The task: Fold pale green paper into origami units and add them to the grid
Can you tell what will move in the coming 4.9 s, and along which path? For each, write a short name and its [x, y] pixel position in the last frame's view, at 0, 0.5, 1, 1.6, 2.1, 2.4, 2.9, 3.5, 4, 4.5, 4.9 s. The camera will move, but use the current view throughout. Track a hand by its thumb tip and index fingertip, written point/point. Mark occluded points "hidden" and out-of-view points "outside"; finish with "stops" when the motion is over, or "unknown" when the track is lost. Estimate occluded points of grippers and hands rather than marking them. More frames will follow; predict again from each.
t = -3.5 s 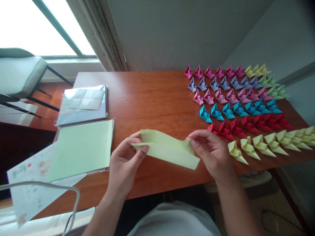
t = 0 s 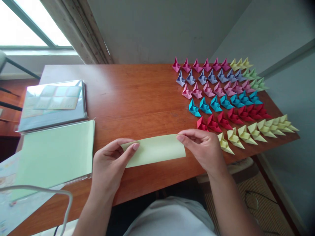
pale green paper sheet: [155, 149] [156, 150] [157, 151] [156, 151] [153, 148] [151, 143] [152, 136] stops
left hand: [138, 146]/[132, 143] [139, 146]/[137, 146] [139, 146]/[137, 146] [138, 145]/[137, 146] [135, 142]/[133, 143] [133, 137]/[130, 138] [135, 130]/[134, 132] [134, 132]/[134, 132] [137, 131]/[145, 133] [144, 131]/[145, 135] [148, 132]/[150, 136]
right hand: [177, 137]/[176, 137] [178, 137]/[179, 135] [178, 137]/[179, 135] [178, 138]/[179, 136] [174, 135]/[174, 134] [170, 130]/[172, 128] [169, 125]/[169, 126] [169, 126]/[170, 129] [169, 125]/[166, 129] [162, 127]/[164, 128] [158, 128]/[158, 131]

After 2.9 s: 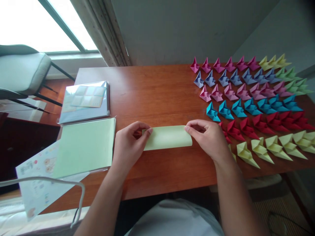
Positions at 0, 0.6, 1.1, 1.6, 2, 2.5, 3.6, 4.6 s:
left hand: [152, 130]/[150, 131] [149, 131]/[150, 131] [152, 130]/[160, 132] [159, 131]/[159, 134] [163, 132]/[164, 136] [164, 142]/[167, 139] [164, 146]/[168, 138] [141, 157]/[152, 140]
right hand: [185, 127]/[185, 128] [184, 128]/[185, 131] [184, 127]/[181, 131] [177, 128]/[179, 130] [173, 129]/[172, 132] [173, 135]/[169, 137] [195, 145]/[189, 138] [180, 161]/[170, 148]

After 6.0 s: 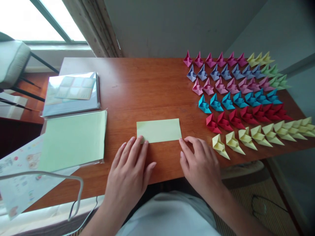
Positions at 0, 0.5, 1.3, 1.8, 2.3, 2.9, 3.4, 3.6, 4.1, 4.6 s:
pale green paper sheet: [158, 130] [157, 131] [156, 131] [156, 131] [156, 135] [158, 130] [174, 140] [176, 146] [169, 150] [170, 152]
left hand: [153, 163]/[149, 142] [148, 167]/[142, 143] [148, 167]/[142, 143] [147, 165]/[139, 143] [158, 159]/[161, 145] [158, 149]/[159, 138] [163, 148]/[164, 152] [165, 150]/[162, 157] [166, 139]/[166, 142] [167, 140]/[166, 144]
right hand: [184, 151]/[180, 140] [184, 151]/[181, 139] [171, 152]/[173, 133] [170, 153]/[174, 134] [177, 142]/[168, 133] [172, 146]/[169, 146] [183, 141]/[181, 143] [179, 139]/[180, 137] [173, 141]/[171, 138] [173, 138]/[171, 139]

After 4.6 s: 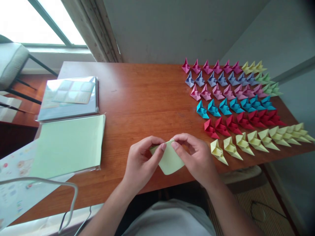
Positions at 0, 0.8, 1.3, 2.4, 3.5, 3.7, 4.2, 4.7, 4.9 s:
pale green paper sheet: [169, 159] [171, 159] [169, 158] [165, 135] [170, 151] stops
left hand: [166, 145]/[165, 150] [168, 148]/[167, 151] [167, 146]/[165, 151] [161, 143]/[162, 141] [163, 147]/[166, 149] [163, 147]/[166, 149] [164, 146]/[166, 148] [163, 146]/[166, 149] [161, 146]/[164, 148]
right hand: [173, 144]/[170, 145] [173, 144]/[171, 146] [173, 146]/[173, 146] [167, 148]/[158, 145] [176, 141]/[176, 143] stops

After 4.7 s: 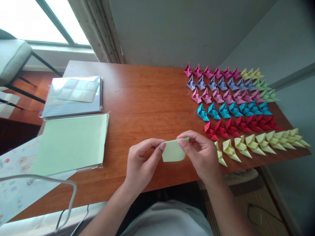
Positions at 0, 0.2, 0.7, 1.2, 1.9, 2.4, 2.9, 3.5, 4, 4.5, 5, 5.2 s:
pale green paper sheet: [173, 151] [172, 150] [174, 155] [172, 154] [172, 150] [165, 146] [160, 140] [162, 140] [169, 146] [170, 163] [170, 166] [169, 167]
left hand: [166, 146]/[168, 148] [164, 145]/[166, 147] [166, 145]/[166, 150] [163, 144]/[163, 149] [160, 141]/[161, 144] [155, 138]/[157, 140] [150, 134]/[151, 136] [152, 133]/[153, 134] [153, 133]/[159, 135] [166, 143]/[169, 141] [167, 145]/[167, 145] [170, 148]/[167, 147]
right hand: [179, 141]/[177, 141] [180, 140]/[178, 141] [182, 140]/[180, 143] [179, 138]/[177, 141] [179, 136]/[176, 140] [173, 138]/[172, 144] [170, 139]/[169, 144] [174, 139]/[173, 145] [182, 140]/[180, 147] [180, 148]/[184, 160] [178, 150]/[183, 162] [177, 150]/[183, 163]

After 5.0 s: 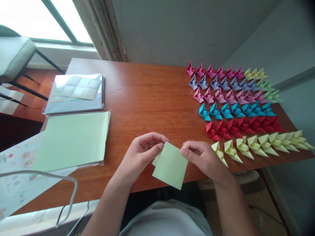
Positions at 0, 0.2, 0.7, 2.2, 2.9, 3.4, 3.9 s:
pale green paper sheet: [170, 165] [170, 166] [164, 167] [171, 155] [163, 164] [167, 142] [164, 137]
left hand: [168, 144]/[168, 144] [170, 146]/[168, 146] [166, 144]/[165, 147] [163, 140]/[165, 140] [163, 141]/[164, 143] [155, 134]/[159, 126] [152, 143]/[159, 132]
right hand: [179, 149]/[183, 161] [178, 149]/[184, 162] [173, 152]/[180, 165] [183, 143]/[182, 147] [177, 149]/[176, 150] [175, 137]/[171, 134] [175, 130]/[172, 129]

